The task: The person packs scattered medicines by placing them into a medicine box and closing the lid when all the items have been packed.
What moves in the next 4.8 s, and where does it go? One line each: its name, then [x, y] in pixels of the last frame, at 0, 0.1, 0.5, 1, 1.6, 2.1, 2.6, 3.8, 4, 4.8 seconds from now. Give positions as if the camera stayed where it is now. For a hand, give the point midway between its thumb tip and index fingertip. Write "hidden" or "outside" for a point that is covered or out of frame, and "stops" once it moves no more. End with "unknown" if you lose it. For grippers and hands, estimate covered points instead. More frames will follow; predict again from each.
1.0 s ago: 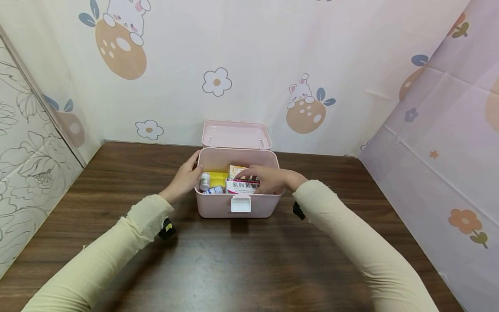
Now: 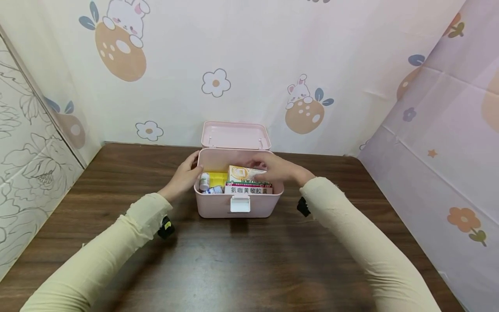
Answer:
pink medicine box lid: [236, 136] [236, 136] [236, 136] [236, 138] [235, 136] [236, 133] [238, 124] [241, 120] [242, 121] [244, 127]
left hand: [207, 157] [207, 157] [202, 146] [208, 145] [209, 142] [210, 141] [209, 136] [207, 131] stops
right hand: [256, 171] [258, 167] [277, 138] [281, 138] [277, 141] [277, 139] [280, 133] [285, 129] [288, 128] [291, 133]

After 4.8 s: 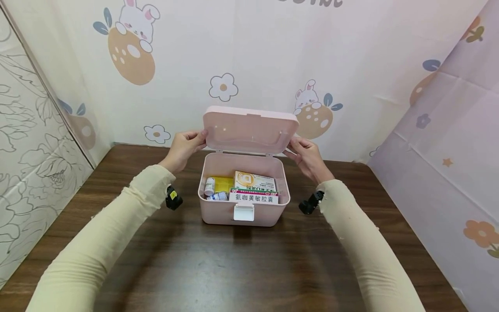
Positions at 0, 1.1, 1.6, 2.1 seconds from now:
pink medicine box lid: [249, 131] [247, 166] [245, 173] hidden
left hand: [213, 131] [211, 156] [212, 164] unknown
right hand: [297, 138] [294, 161] [293, 168] unknown

